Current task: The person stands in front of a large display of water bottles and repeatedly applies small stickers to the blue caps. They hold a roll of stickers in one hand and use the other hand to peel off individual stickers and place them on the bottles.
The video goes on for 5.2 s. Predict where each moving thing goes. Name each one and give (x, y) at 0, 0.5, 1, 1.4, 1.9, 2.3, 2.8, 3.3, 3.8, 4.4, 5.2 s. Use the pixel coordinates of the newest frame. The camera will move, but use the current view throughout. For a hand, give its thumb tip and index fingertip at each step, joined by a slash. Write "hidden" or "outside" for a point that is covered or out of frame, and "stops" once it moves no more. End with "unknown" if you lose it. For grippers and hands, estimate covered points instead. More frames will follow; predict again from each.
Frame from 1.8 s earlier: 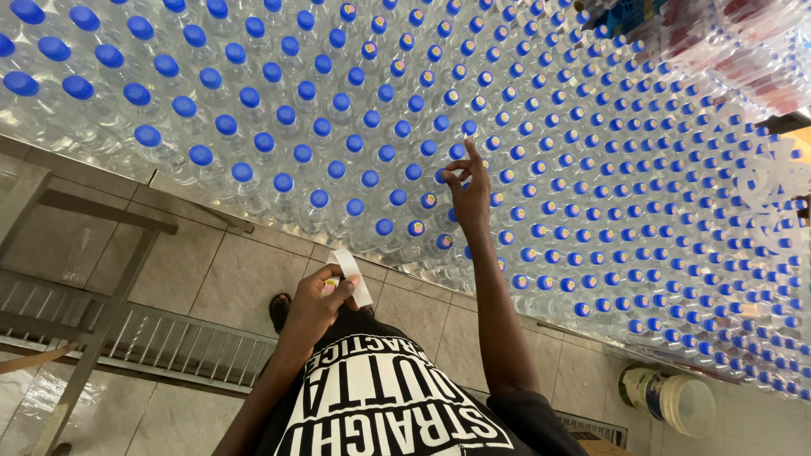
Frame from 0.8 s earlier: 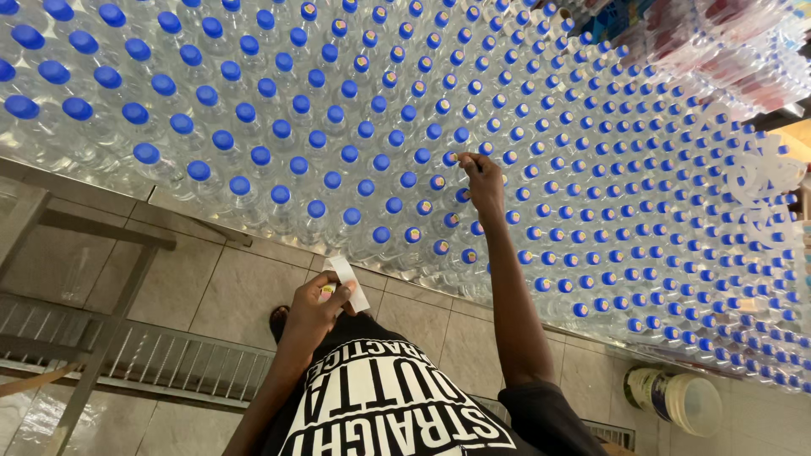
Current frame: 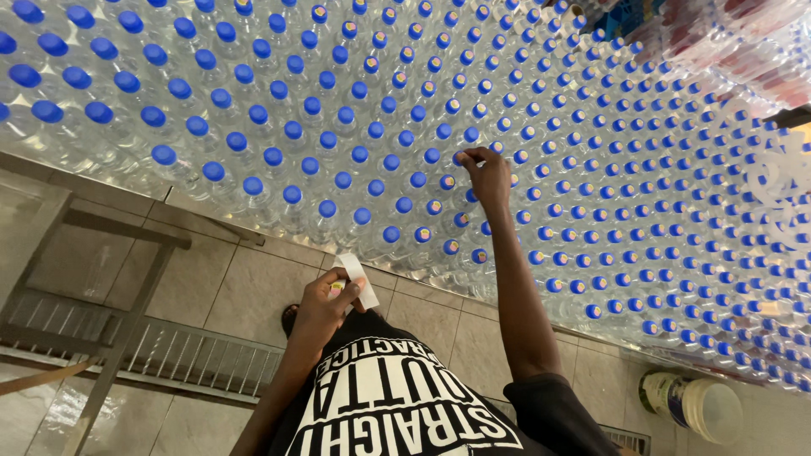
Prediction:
roll of stickers: (338, 288) (349, 291) (416, 323) (469, 300) (531, 254) (534, 256) (433, 286) (340, 286) (371, 260) (407, 246) (345, 234)
white backing paper strip: (359, 281) (372, 283) (426, 293) (640, 255) (754, 144) hidden hidden hidden hidden hidden hidden
left hand: (361, 285)/(364, 281) (375, 293)/(380, 282) (441, 341)/(428, 344) (463, 297)/(476, 306) (533, 266)/(531, 263) (543, 267)/(524, 266) (403, 281)/(402, 293) (331, 268)/(349, 273) (397, 272)/(394, 271) (429, 261)/(430, 257) (367, 248)/(370, 253)
right hand: (458, 156)/(462, 153) (455, 177)/(446, 177) (446, 306)/(437, 281) (704, 231)/(711, 213) (755, 155)/(765, 139) (562, 244)/(532, 219) (475, 267)/(469, 264) (345, 312)/(335, 304) (410, 268)/(407, 248) (442, 254)/(442, 236) (375, 255)/(375, 240)

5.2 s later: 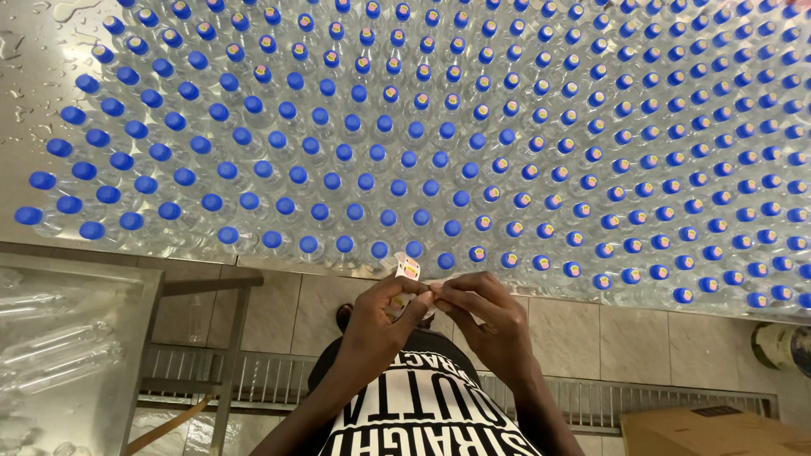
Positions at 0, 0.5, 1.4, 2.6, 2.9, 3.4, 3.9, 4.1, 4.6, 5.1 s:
roll of stickers: (405, 286) (409, 281) (424, 264) (418, 252) (418, 254) (410, 252) (411, 257) (409, 254) stops
left hand: (430, 296)/(433, 297) (422, 293)/(413, 307) (450, 284)/(452, 281) (444, 263)/(446, 273) (442, 257)/(442, 273) (438, 248)/(438, 260) (434, 251)/(437, 254) (434, 248)/(436, 250) (436, 242)/(437, 245) (437, 239)/(438, 243)
right hand: (439, 302)/(436, 289) (429, 310)/(429, 302) (459, 280)/(460, 274) (452, 270)/(451, 260) (454, 274)/(451, 269) (440, 275)/(448, 265) (446, 274)/(444, 269) (449, 273)/(438, 272) (444, 263)/(444, 254) (446, 261)/(446, 247)

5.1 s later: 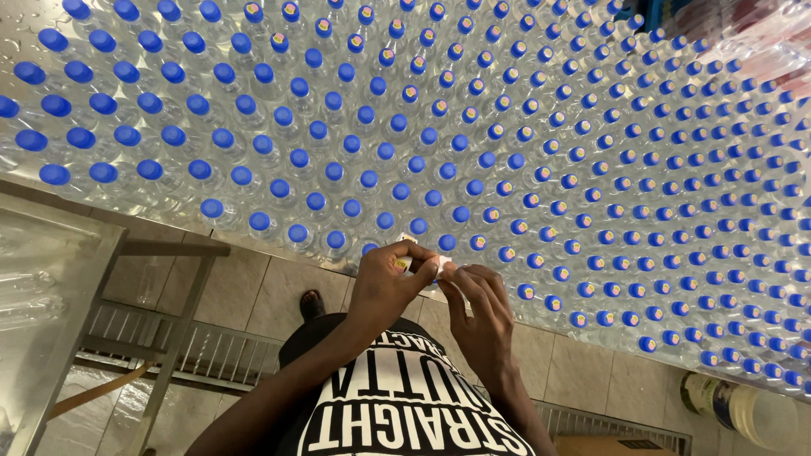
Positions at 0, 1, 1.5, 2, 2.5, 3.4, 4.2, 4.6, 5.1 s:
roll of stickers: (409, 262) (417, 260) (423, 266) (428, 273) (416, 266) (416, 260) (426, 259) (426, 256) (431, 263)
left hand: (439, 259)/(438, 262) (431, 251)/(435, 249) (435, 245)/(438, 243) (441, 266)/(442, 259) (442, 272)/(440, 267) (448, 266)/(446, 264) (445, 249)/(445, 259) (444, 263)/(437, 235) (454, 269)/(445, 228)
right hand: (443, 282)/(449, 270) (470, 300)/(497, 274) (450, 284)/(528, 259) (451, 287)/(515, 269) (454, 289)/(508, 254) (457, 284)/(490, 248) (456, 292)/(487, 268) (457, 289)/(482, 269) (461, 291)/(467, 269)

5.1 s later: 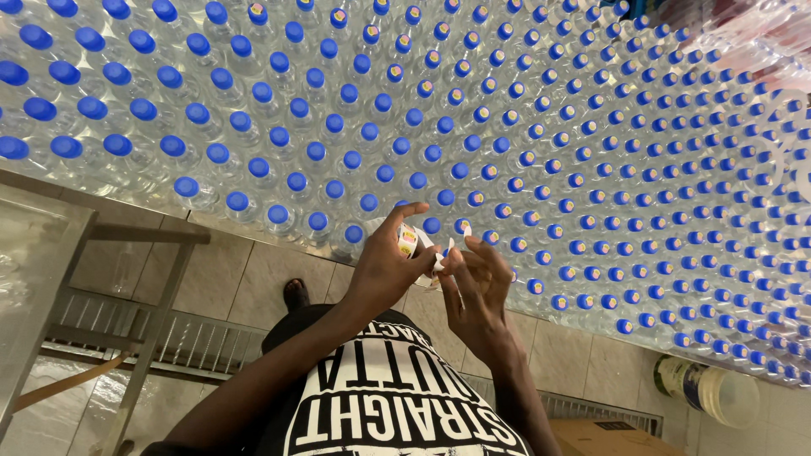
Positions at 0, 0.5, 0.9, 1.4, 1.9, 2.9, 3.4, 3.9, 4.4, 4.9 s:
roll of stickers: (413, 243) (391, 240) (359, 262) (354, 262) (355, 261) (344, 261) (345, 260) (343, 260) (341, 261) (336, 261)
left hand: (436, 250)/(428, 208) (401, 241)/(398, 207) (374, 259)/(384, 249) (370, 256)/(380, 247) (373, 256)/(382, 249) (357, 262)/(365, 252) (363, 255)/(372, 246) (357, 262)/(367, 253) (355, 262)/(363, 253) (350, 260)/(359, 250)
right hand: (443, 272)/(449, 248) (477, 264)/(537, 220) (430, 258)/(460, 208) (425, 256)/(449, 211) (419, 252)/(451, 214) (439, 230)/(472, 192) (439, 227)/(461, 193) (432, 219)/(469, 188) (459, 202)/(485, 176) (461, 203)/(482, 174)

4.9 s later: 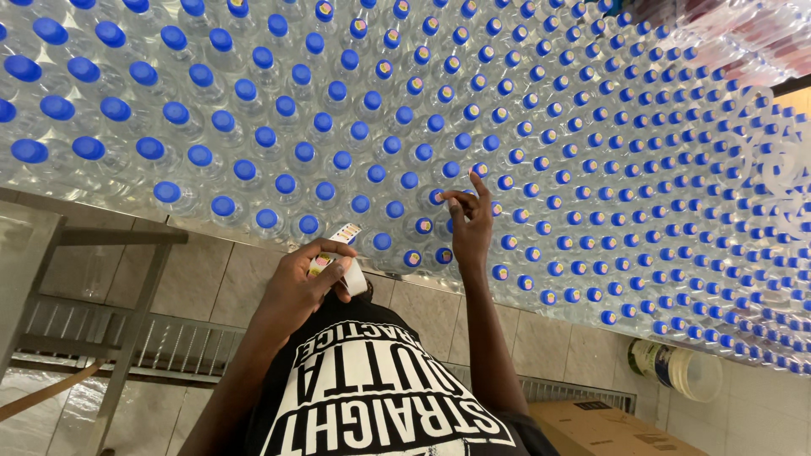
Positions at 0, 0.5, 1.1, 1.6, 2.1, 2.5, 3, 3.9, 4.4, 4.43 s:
right hand: (453, 202)/(474, 173) (433, 199)/(460, 171) (465, 184)/(470, 172) (464, 173)/(458, 168) (463, 171)/(460, 164) (457, 164)/(456, 163) (457, 164)/(456, 166) (451, 168)/(453, 167) (449, 161)/(450, 159) (449, 161)/(450, 159)

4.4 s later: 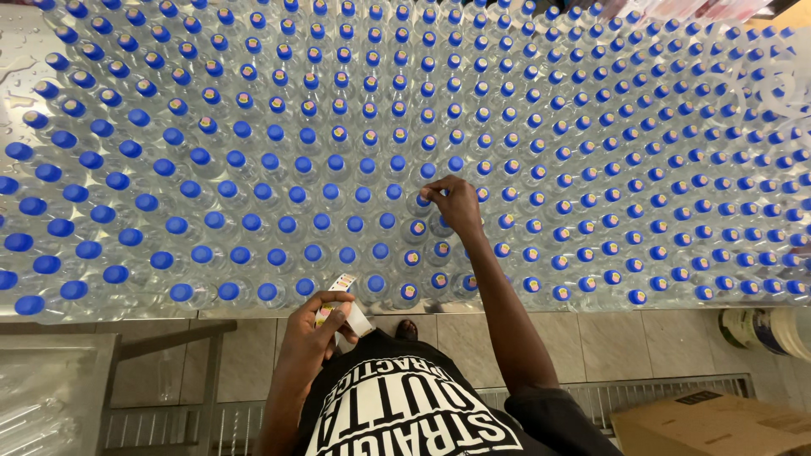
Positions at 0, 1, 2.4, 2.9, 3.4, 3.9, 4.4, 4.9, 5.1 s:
roll of stickers: (335, 313) (410, 282) (381, 336) (374, 367) (421, 349) (467, 319) stops
left hand: (346, 309)/(353, 301) (404, 264)/(411, 259) (404, 334)/(407, 324) (393, 358)/(397, 347) (441, 340)/(445, 327) (484, 313)/(486, 297) (487, 308)/(489, 296) (495, 317)/(495, 306) (494, 316)/(491, 307)
right hand: (421, 191)/(423, 189) (434, 304)/(442, 284) (418, 347)/(415, 350) (407, 378)/(402, 384) (448, 359)/(450, 361) (501, 335)/(498, 341) (505, 325)/(501, 321) (501, 318)/(499, 307) (498, 316)/(498, 302)

